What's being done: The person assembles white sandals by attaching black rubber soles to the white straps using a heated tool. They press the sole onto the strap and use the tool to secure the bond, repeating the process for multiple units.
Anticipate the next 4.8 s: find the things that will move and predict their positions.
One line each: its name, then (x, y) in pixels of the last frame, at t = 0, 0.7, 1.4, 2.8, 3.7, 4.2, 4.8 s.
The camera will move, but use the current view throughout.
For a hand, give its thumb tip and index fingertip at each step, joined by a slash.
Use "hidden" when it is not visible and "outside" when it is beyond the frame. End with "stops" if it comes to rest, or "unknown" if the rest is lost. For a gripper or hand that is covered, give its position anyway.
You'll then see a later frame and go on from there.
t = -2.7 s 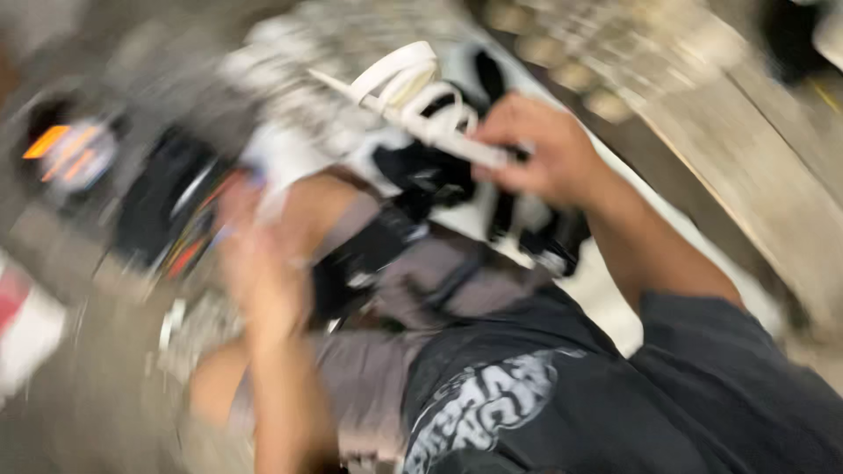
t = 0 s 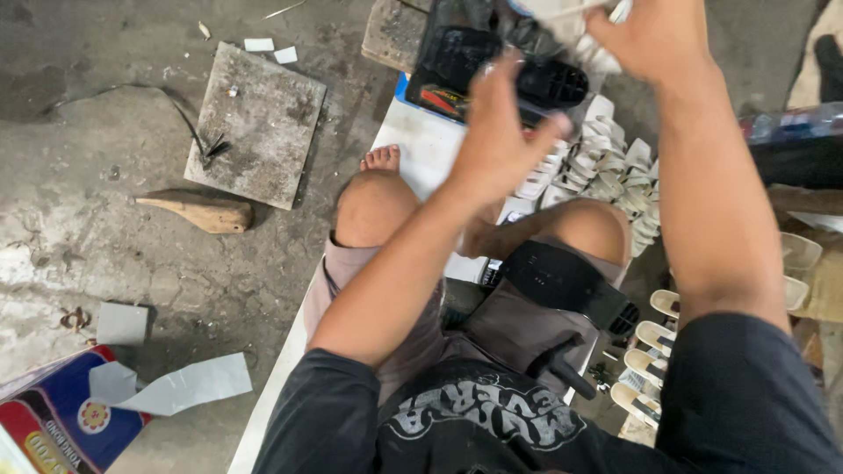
white strappy sandal: hidden (495, 197) (499, 260) (531, 267) (537, 222) (540, 237) (525, 242)
black rubber sole: (566, 283) (566, 283) (563, 243) (580, 267) (551, 238) (589, 247) (564, 250)
left hand: (567, 124)/(517, 48) (509, 136)/(505, 112) (502, 203)/(505, 172) (529, 220)/(553, 206) (477, 184)/(485, 156) (499, 311)/(483, 247) (516, 284)/(496, 273)

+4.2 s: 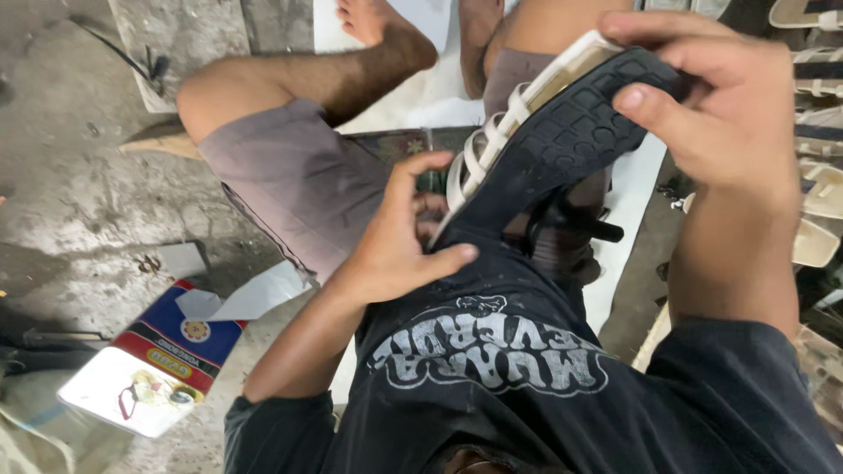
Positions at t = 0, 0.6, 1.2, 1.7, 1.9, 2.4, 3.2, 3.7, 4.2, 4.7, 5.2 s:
white strappy sandal: (507, 129) (489, 140) (499, 155) (522, 114) (522, 106) (489, 201) (555, 107) (535, 108) (526, 128) (607, 163) (614, 249)
black rubber sole: (547, 155) (522, 166) (534, 179) (519, 175) (517, 169) (498, 145) (591, 77) (559, 91) (541, 116) (674, 133) (652, 201)
left hand: (471, 245)/(441, 160) (489, 202)/(463, 192) (516, 191)/(506, 116) (489, 148)/(487, 114) (488, 136)/(487, 106) (405, 67)/(380, 22) (598, 98)/(591, 78) (604, 114)/(590, 107) (601, 141)/(590, 134) (643, 174)/(666, 111) (610, 249)/(609, 187)
right hand: (626, 98)/(635, 85) (562, 99)/(577, 85) (582, 135)/(585, 121) (583, 130)/(587, 115) (578, 123)/(586, 112) (609, 184)/(634, 131) (645, 118)/(667, 84) (639, 118)/(651, 90) (611, 148)/(627, 111) (749, 182)/(738, 127) (630, 278)/(647, 214)

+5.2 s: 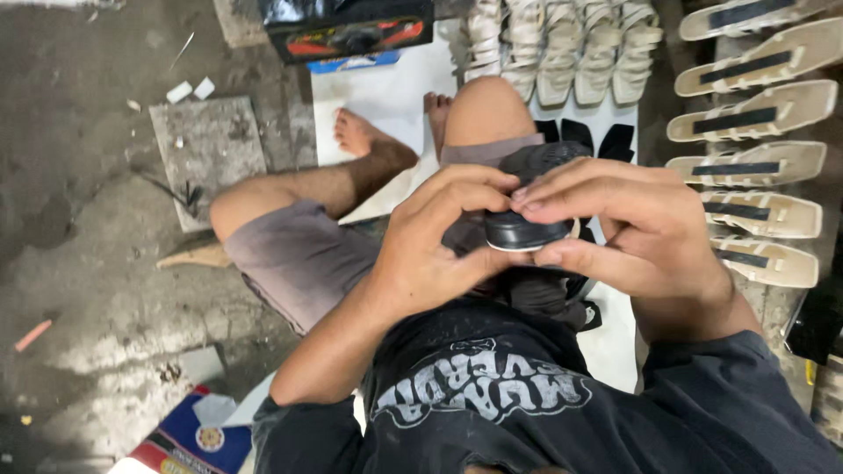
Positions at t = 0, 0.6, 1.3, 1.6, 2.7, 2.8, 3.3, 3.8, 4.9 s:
white strappy sandal: (520, 245) (478, 241) (439, 255) (443, 267) (441, 269) (454, 267) (490, 220) (496, 222) (414, 197)
black rubber sole: (529, 204) (460, 211) (436, 214) (440, 235) (438, 234) (450, 242) (482, 199) (487, 198) (460, 218)
black-handled hammer tool: hidden hidden (569, 233) (531, 253) (528, 268) (558, 267) (630, 191) (638, 190) (510, 247)
left hand: (523, 248)/(503, 202) (423, 258)/(396, 215) (428, 234)/(413, 190) (449, 254)/(430, 215) (455, 259)/(424, 211) (444, 262)/(409, 216) (431, 239)/(413, 210) (415, 249)/(420, 214) (451, 255)/(376, 171)
right hand: (538, 265)/(531, 214) (520, 223)/(518, 167) (522, 227)/(521, 205) (469, 252)/(471, 229) (479, 261)/(482, 244) (513, 249)/(515, 223) (564, 198)/(575, 171) (576, 191)/(586, 169) (468, 268)/(473, 232)

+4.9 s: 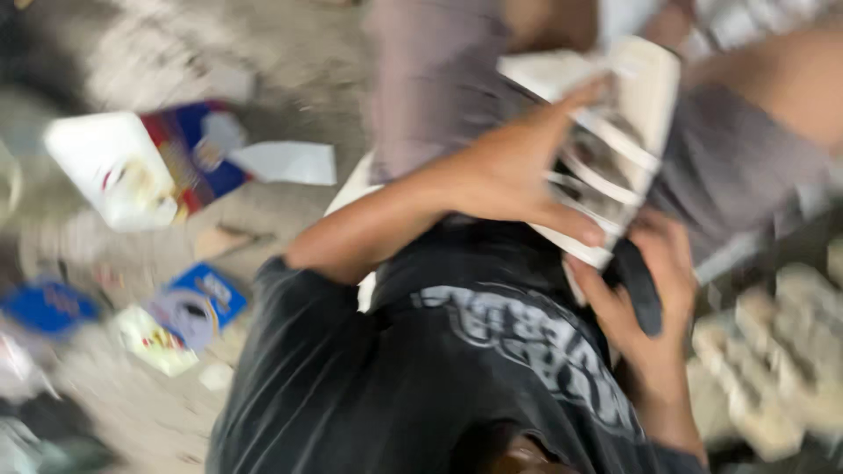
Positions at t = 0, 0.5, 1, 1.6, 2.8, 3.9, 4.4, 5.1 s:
white strappy sandal: (609, 151) (538, 148) (582, 150) (589, 178) (606, 190) (615, 197) (625, 199) (625, 203)
black rubber sole: (632, 217) (618, 190) (608, 170) (611, 185) (633, 196) (638, 204) (651, 208) (651, 213)
black-handled hammer tool: (635, 279) hidden hidden (646, 286) (667, 290) (691, 282) (694, 288) (688, 292)
left hand: (583, 243)/(594, 82) (555, 163)/(534, 75) (571, 192)/(602, 74) (563, 255)/(622, 109) (581, 254)/(626, 160) (586, 259)/(643, 140) (609, 244)/(684, 112) (584, 247)/(669, 126)
right hand: (576, 261)/(620, 235) (508, 216)/(527, 186) (558, 247)/(569, 234) (600, 272)/(611, 260) (607, 281)/(614, 270) (623, 284)/(625, 271) (634, 276)/(646, 260) (628, 294)/(632, 281)

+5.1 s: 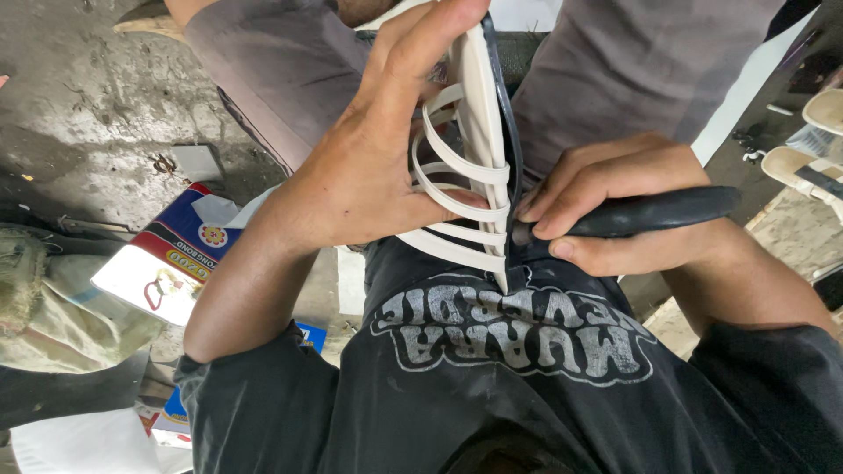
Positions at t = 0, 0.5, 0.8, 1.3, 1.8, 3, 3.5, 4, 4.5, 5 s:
white strappy sandal: (474, 161) (485, 162) (491, 156) (496, 178) (514, 173) (551, 107) (553, 123) (558, 164) (522, 173) (466, 157)
black rubber sole: (512, 155) (523, 158) (534, 150) (539, 167) (564, 174) (595, 84) (593, 109) (607, 99) (554, 171) (496, 171)
black-handled hammer tool: (626, 215) (638, 224) (666, 216) (669, 228) (719, 227) (737, 180) (751, 186) (802, 197) (674, 202) (617, 223)
left hand: (477, 221)/(443, 47) (501, 232)/(469, 34) (500, 224)/(486, 34) (517, 224)/(503, 49) (532, 229)/(534, 69) (572, 163)/(599, 25) (570, 158)/(586, 85) (591, 198)/(608, 140) (539, 222)/(580, 119) (506, 240)/(543, 201)
right hand: (556, 249)/(553, 232) (562, 259)/(553, 237) (575, 235)/(577, 213) (580, 241)/(583, 219) (593, 257)/(593, 228) (625, 182)/(637, 154) (636, 180)/(650, 154) (659, 215)/(670, 188) (595, 217)/(599, 195) (554, 244)/(556, 227)

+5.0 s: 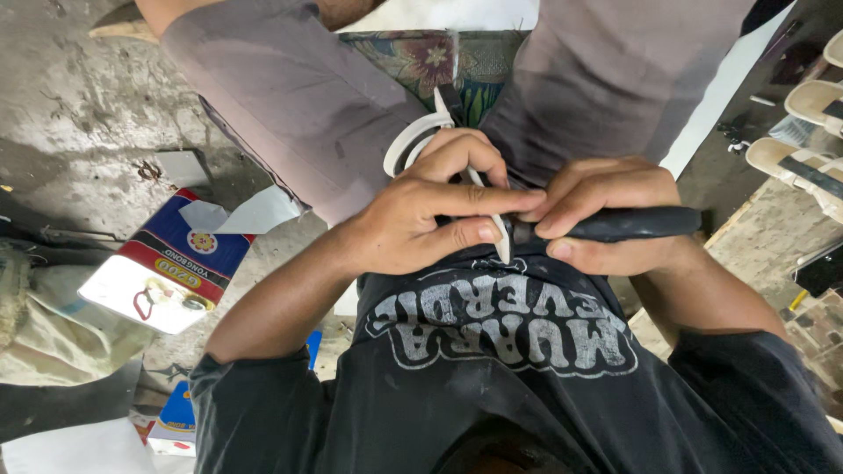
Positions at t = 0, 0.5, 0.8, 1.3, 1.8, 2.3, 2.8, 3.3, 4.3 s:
white strappy sandal: (454, 165) (442, 165) (451, 167) (457, 164) (451, 147) (487, 153) (481, 152) (483, 162) (496, 181)
black rubber sole: (485, 178) (464, 164) (475, 166) (483, 173) (477, 152) (509, 147) (503, 152) (508, 162) (521, 163)
black-handled hammer tool: (609, 225) (599, 230) (608, 229) (604, 205) (574, 265) (611, 237) (611, 241) (617, 254) (635, 210)
left hand: (498, 247)/(533, 207) (491, 261)/(527, 220) (505, 273)/(524, 174) (515, 259)/(484, 119) (462, 200)/(381, 24) (508, 252)/(497, 70) (501, 265)/(479, 58) (501, 260)/(495, 86) (475, 209)/(468, 25)
right hand: (547, 248)/(548, 231) (544, 255)/(541, 237) (548, 264)/(540, 250) (535, 228)/(528, 199) (517, 278)/(532, 228) (550, 254)/(553, 235) (548, 266)/(551, 245) (557, 277)/(557, 257) (565, 240)/(561, 220)

